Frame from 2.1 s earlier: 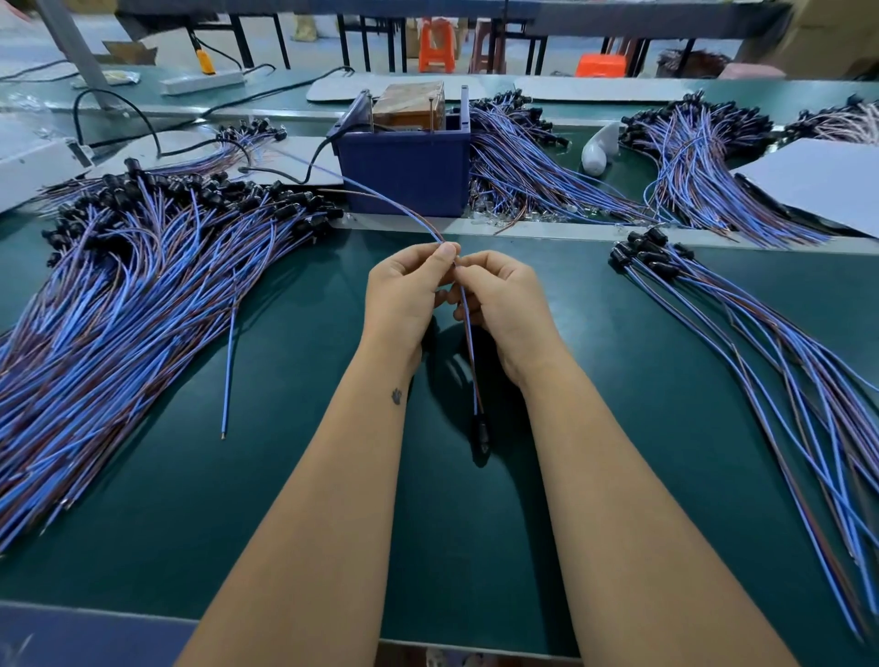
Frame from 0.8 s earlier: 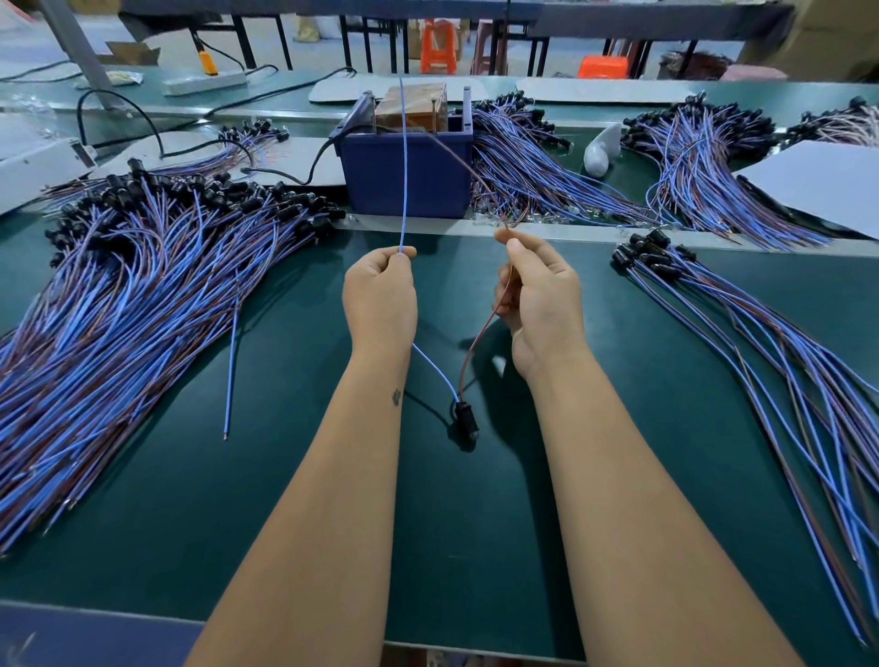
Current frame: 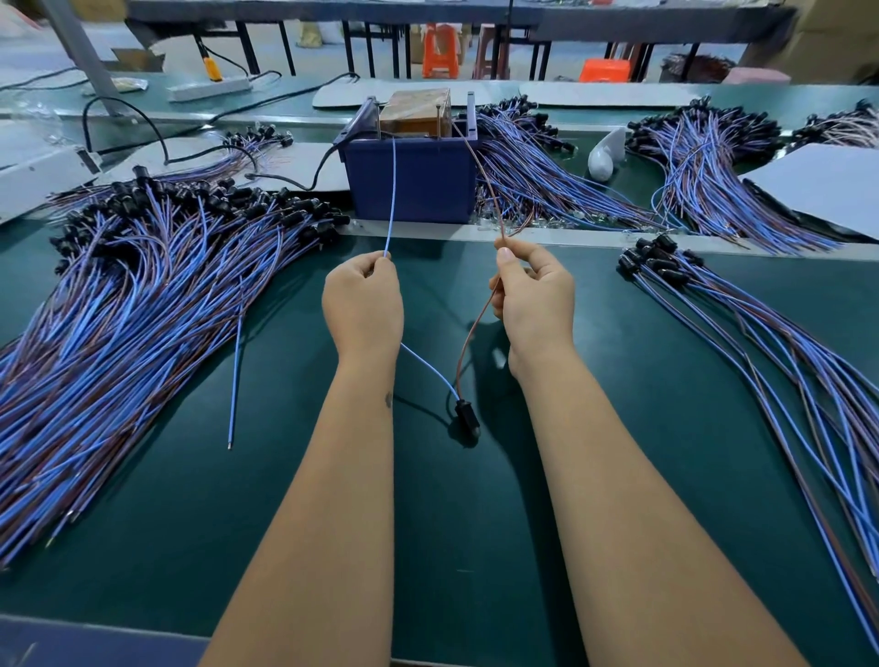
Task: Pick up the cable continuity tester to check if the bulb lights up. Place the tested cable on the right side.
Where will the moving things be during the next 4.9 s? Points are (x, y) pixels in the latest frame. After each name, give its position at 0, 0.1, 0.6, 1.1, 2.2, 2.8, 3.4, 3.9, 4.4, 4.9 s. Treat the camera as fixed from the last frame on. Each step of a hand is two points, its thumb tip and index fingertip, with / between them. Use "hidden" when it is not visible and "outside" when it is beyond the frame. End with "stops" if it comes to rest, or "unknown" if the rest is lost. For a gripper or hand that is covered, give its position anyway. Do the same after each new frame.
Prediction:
blue and brown cable with black bulb socket: (405, 347) (402, 345) (396, 344) (390, 343) (389, 347) (394, 346) (394, 345) (433, 305) (467, 257) (535, 388)
left hand: (380, 269)/(394, 274) (375, 269)/(393, 280) (367, 259)/(390, 257) (351, 261)/(366, 262) (352, 261)/(374, 255) (362, 259)/(383, 244) (359, 261)/(380, 247) (439, 252)/(447, 265) (454, 262)/(440, 264) (491, 317)/(518, 310)
right hand: (505, 253)/(493, 241) (501, 252)/(489, 241) (492, 253)/(482, 245) (492, 256)/(481, 248) (484, 265)/(469, 260) (483, 266)/(470, 257) (485, 261)/(471, 256) (449, 268)/(431, 270) (521, 234)/(493, 232) (536, 252)/(518, 278)

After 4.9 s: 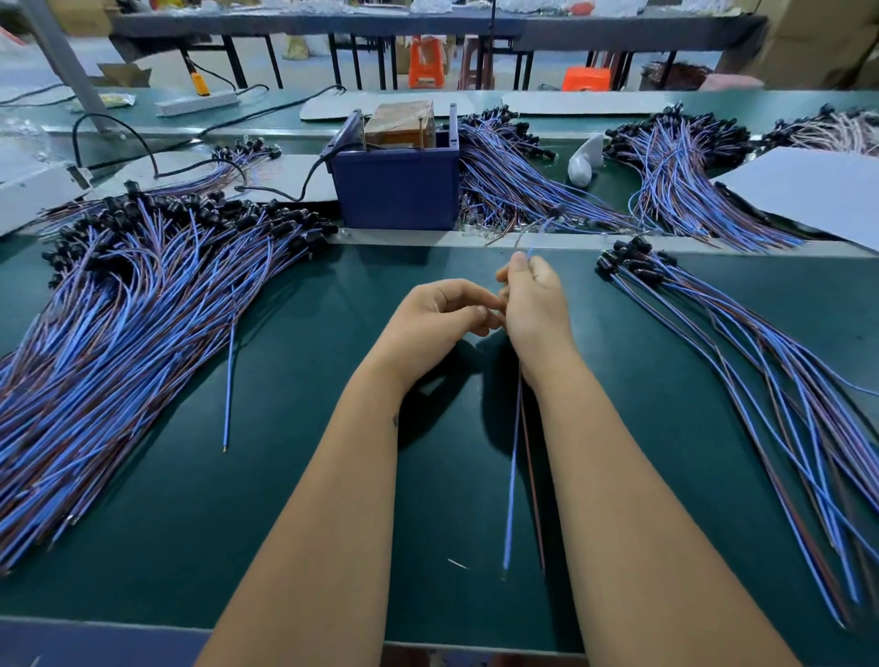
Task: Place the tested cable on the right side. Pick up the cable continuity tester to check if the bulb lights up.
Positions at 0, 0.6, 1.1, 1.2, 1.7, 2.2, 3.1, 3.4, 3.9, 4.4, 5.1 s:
blue and brown cable with black bulb socket: (519, 385) (731, 370) hidden hidden hidden hidden hidden hidden hidden hidden hidden
blue and brown cable with black bulb socket: hidden hidden hidden hidden hidden (239, 339) (275, 330) (290, 314) (419, 282) (485, 304) (457, 297)
left hand: (475, 318)/(500, 310) (473, 311)/(499, 312) (344, 288)/(357, 279) (356, 297)/(365, 290) (284, 284)/(224, 240) (300, 305)/(308, 286) (344, 291)/(348, 280) (356, 277)/(374, 274) (397, 242)/(426, 281) (479, 273)/(496, 323) (424, 272)/(439, 260)
right hand: (517, 255)/(500, 280) (630, 287)/(655, 266) (428, 301)/(414, 294) (429, 297)/(416, 297) (424, 298)/(410, 306) (425, 296)/(409, 304) (425, 293)/(408, 301) (451, 285)/(429, 282) (460, 261)/(428, 272) (480, 252)/(476, 246) (448, 268)/(448, 255)

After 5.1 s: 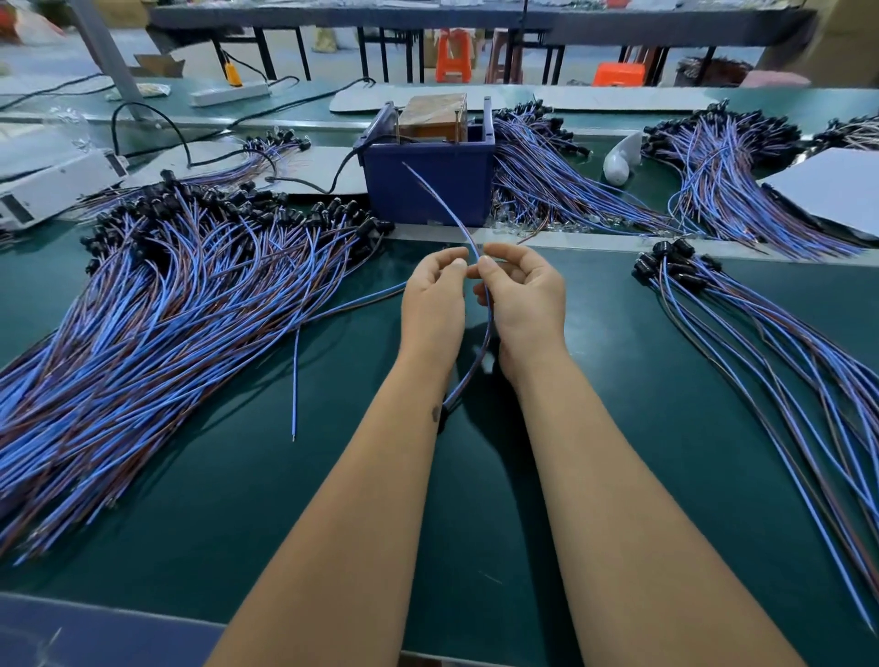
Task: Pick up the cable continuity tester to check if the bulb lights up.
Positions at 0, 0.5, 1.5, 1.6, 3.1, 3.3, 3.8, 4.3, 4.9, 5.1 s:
blue and brown cable with black bulb socket: (489, 296) (480, 295) (462, 295) (455, 300) (434, 346) (433, 346) (429, 343) stops
left hand: (456, 269)/(472, 257) (469, 261)/(476, 259) (443, 260)/(460, 270) (429, 258)/(447, 266) (397, 264)/(406, 255) (394, 263)/(403, 255) (390, 263)/(400, 250) (382, 259)/(392, 249) stops
right hand: (481, 266)/(482, 252) (465, 272)/(459, 274) (455, 275)/(443, 278) (464, 270)/(454, 274) (483, 263)/(467, 258) (482, 263)/(466, 259) (480, 265)/(462, 261) (473, 268)/(456, 264) (470, 275)/(453, 275) (471, 277)/(454, 281)

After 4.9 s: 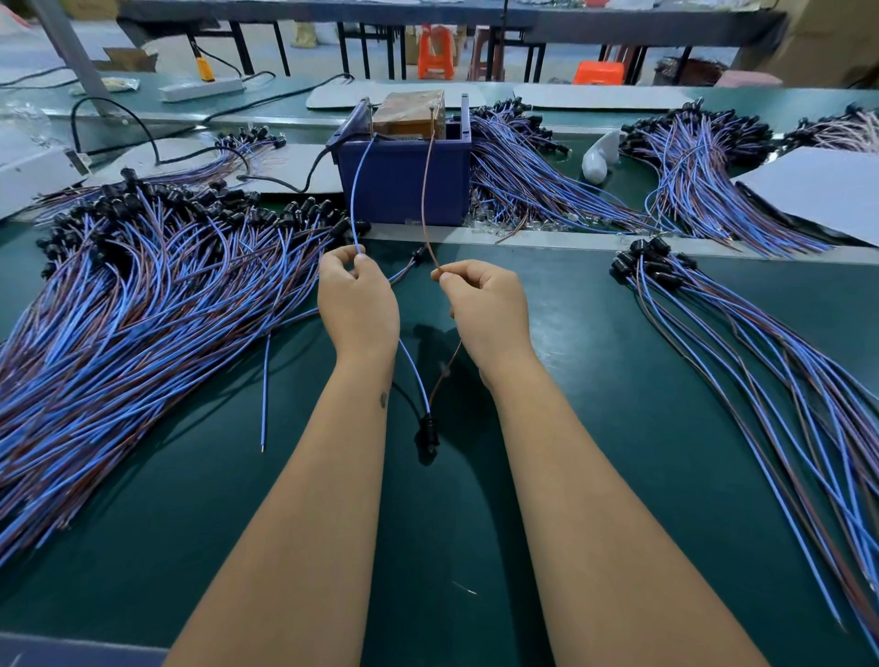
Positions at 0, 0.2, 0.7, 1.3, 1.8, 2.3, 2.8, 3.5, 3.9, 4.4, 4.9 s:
blue and brown cable with black bulb socket: (402, 344) (402, 345) (400, 346) (402, 341) (402, 341) (393, 330) stops
left hand: (356, 259)/(365, 249) (357, 259)/(366, 250) (356, 260)/(365, 251) (356, 257)/(365, 249) (357, 260)/(366, 249) (337, 261)/(344, 247) (340, 262)/(348, 249) stops
right hand: (446, 276)/(429, 276) (447, 278)/(430, 282) (450, 286)/(434, 292) (449, 272)/(431, 266) (460, 270)/(445, 269) (486, 279)/(471, 271) (478, 247)/(461, 254) (479, 244)/(463, 246) (489, 250)/(473, 253) (485, 262)/(470, 268) (484, 273)/(469, 253)

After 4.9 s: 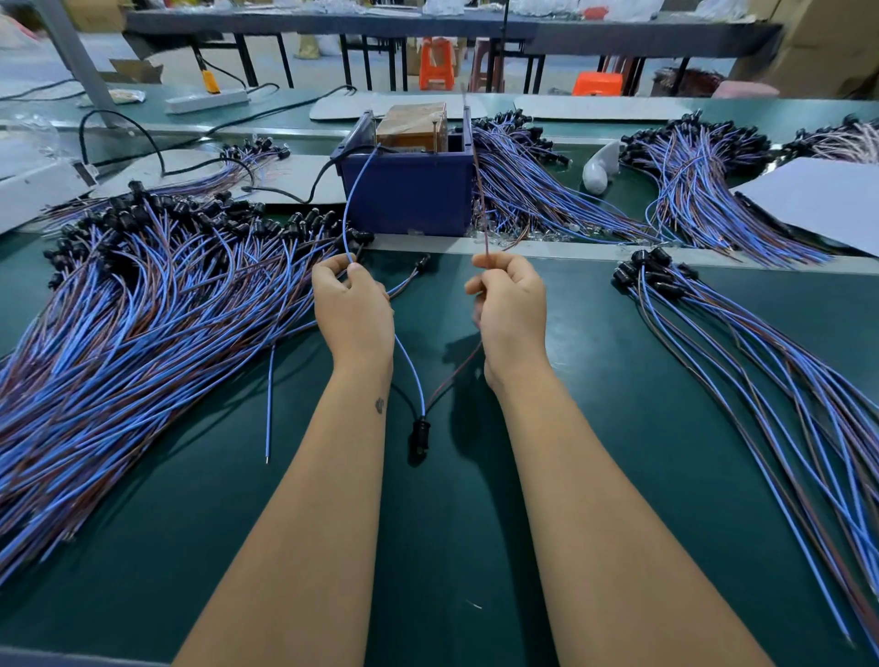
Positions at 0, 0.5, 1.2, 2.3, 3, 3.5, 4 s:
blue and brown cable with black bulb socket: (398, 340) (406, 347) (407, 355) (405, 359) (406, 354) stops
right hand: (487, 284)/(472, 265) (491, 238)/(474, 239) (469, 249)/(454, 269) (469, 250)/(452, 259) (475, 245)/(457, 252) stops

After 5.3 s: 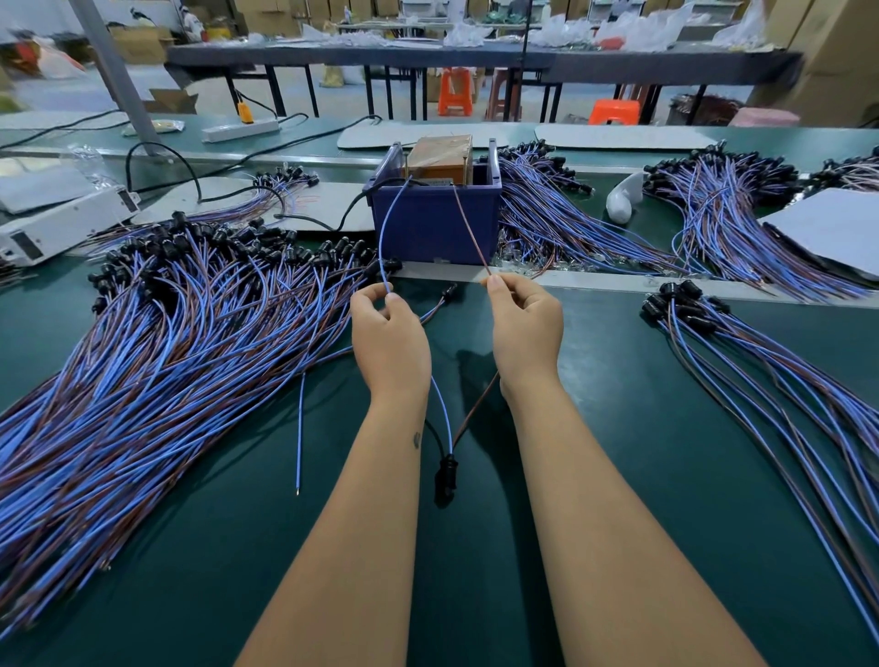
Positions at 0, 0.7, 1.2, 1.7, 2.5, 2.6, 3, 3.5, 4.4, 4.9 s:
blue and brown cable with black bulb socket: (434, 381) (435, 375) (426, 357) (416, 337) stops
left hand: (387, 296)/(396, 286) (386, 297)/(395, 287) (385, 305)/(393, 291) (381, 260)/(400, 258) stops
right hand: (493, 276)/(479, 279) (529, 278)/(512, 283) (536, 305)/(527, 283) (515, 249)/(503, 249) (521, 255)/(511, 247) (523, 255)/(512, 246) (513, 254)/(502, 245) (497, 256)/(484, 250) (522, 260)/(505, 253) (518, 258)/(506, 249)

